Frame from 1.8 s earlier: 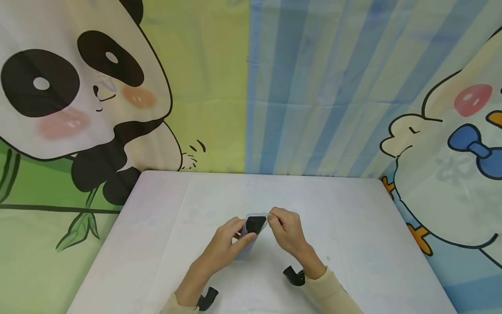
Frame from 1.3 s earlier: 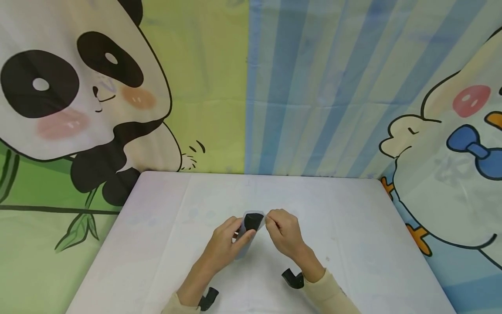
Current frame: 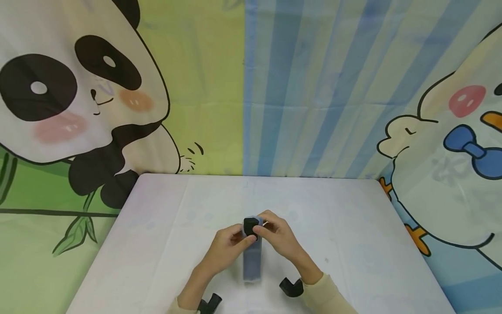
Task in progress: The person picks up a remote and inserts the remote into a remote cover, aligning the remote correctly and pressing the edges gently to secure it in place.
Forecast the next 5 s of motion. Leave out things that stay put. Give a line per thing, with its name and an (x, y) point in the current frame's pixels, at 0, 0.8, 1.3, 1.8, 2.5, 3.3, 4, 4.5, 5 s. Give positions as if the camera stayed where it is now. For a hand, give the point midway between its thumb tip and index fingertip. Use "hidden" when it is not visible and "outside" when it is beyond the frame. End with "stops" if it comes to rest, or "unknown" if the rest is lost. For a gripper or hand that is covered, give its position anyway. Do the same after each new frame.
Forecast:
left hand: (251, 235) (247, 242) (245, 251) (238, 243) (232, 233) (235, 238) (250, 242) stops
right hand: (251, 228) (250, 230) (254, 238) (253, 236) (250, 240) (247, 234) (250, 225) (255, 220) (254, 216)

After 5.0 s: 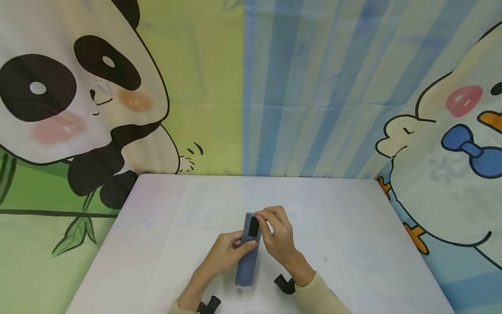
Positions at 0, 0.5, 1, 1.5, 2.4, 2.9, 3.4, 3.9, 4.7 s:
black remote control: (249, 248) (247, 245) (241, 235) (244, 234) (248, 230) (250, 229) (245, 230) (254, 225) (254, 227)
translucent silicone remote cover: (249, 250) (247, 247) (241, 236) (244, 234) (248, 232) (250, 230) (246, 230) (254, 226) (254, 228)
left hand: (252, 245) (249, 239) (242, 223) (239, 211) (244, 209) (245, 209) (240, 206) (241, 238) (239, 234)
right hand: (254, 216) (255, 215) (254, 252) (256, 253) (259, 249) (260, 240) (250, 243) (256, 237) (252, 244)

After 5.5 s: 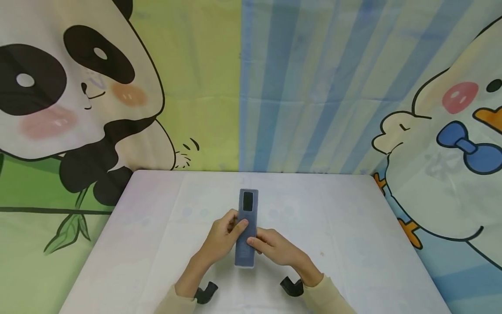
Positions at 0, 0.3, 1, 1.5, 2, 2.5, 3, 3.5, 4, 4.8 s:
black remote control: (246, 228) (240, 237) (239, 238) (241, 236) (239, 234) (255, 219) (253, 222) (256, 225) (251, 232) (250, 234)
translucent silicone remote cover: (246, 229) (240, 238) (239, 239) (241, 236) (239, 235) (255, 220) (253, 223) (256, 226) (251, 233) (250, 235)
left hand: (242, 220) (236, 202) (242, 206) (241, 201) (237, 199) (241, 229) (241, 239) (242, 237) (236, 226) (236, 219)
right hand: (247, 245) (246, 250) (250, 246) (250, 236) (243, 242) (249, 230) (247, 234) (249, 237) (247, 246) (246, 247)

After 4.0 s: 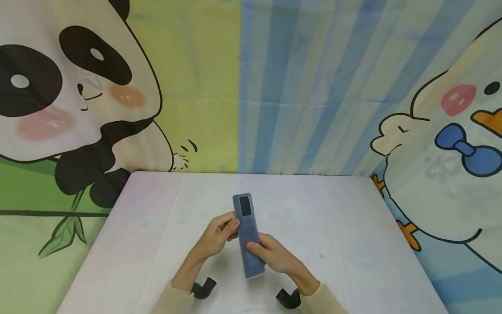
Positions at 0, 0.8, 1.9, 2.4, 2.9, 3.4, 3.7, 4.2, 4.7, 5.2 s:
black remote control: (249, 235) (247, 237) (243, 236) (241, 236) (241, 253) (241, 261) (242, 260) (243, 262) (249, 258) (252, 252)
translucent silicone remote cover: (249, 235) (247, 238) (243, 237) (241, 237) (241, 254) (241, 262) (242, 260) (243, 262) (249, 259) (252, 253)
left hand: (234, 229) (234, 222) (227, 218) (240, 222) (251, 235) (251, 241) (251, 240) (252, 240) (255, 249) (254, 256)
right hand: (245, 249) (244, 251) (239, 249) (245, 234) (260, 230) (261, 230) (259, 232) (250, 230) (252, 225) (258, 217)

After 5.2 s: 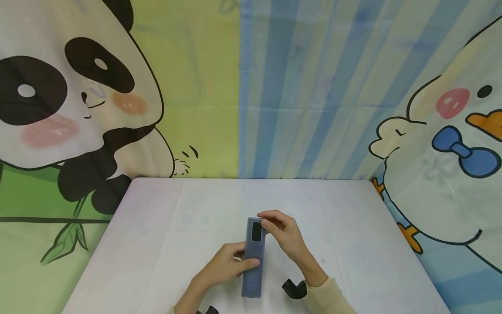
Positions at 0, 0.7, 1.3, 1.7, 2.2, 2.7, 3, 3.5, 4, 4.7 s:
black remote control: (254, 256) (250, 235) (256, 240) (256, 242) (255, 237) (258, 243) (258, 247) (254, 243) (254, 246) (250, 236)
translucent silicone remote cover: (254, 257) (250, 236) (256, 241) (256, 243) (255, 238) (258, 244) (258, 248) (254, 244) (254, 247) (250, 236)
left hand: (256, 261) (251, 238) (257, 241) (256, 243) (251, 238) (244, 248) (242, 250) (241, 247) (243, 248) (247, 232)
right hand: (259, 221) (262, 239) (266, 247) (266, 243) (255, 241) (255, 245) (253, 248) (252, 249) (251, 252) (259, 240)

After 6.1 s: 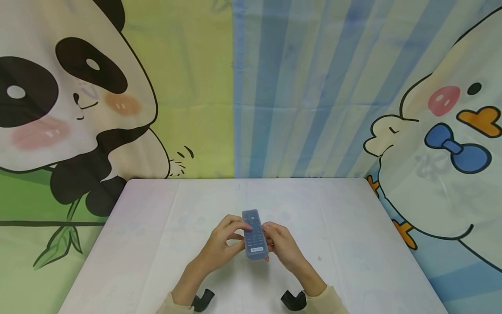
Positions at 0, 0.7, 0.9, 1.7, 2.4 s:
black remote control: (254, 235) (256, 229) (255, 229) (252, 224) (251, 228)
translucent silicone remote cover: (254, 235) (256, 230) (255, 230) (252, 225) (251, 229)
left hand: (248, 238) (243, 227) (245, 227) (243, 223) (244, 228)
right hand: (258, 231) (257, 230) (257, 228) (255, 222) (254, 227)

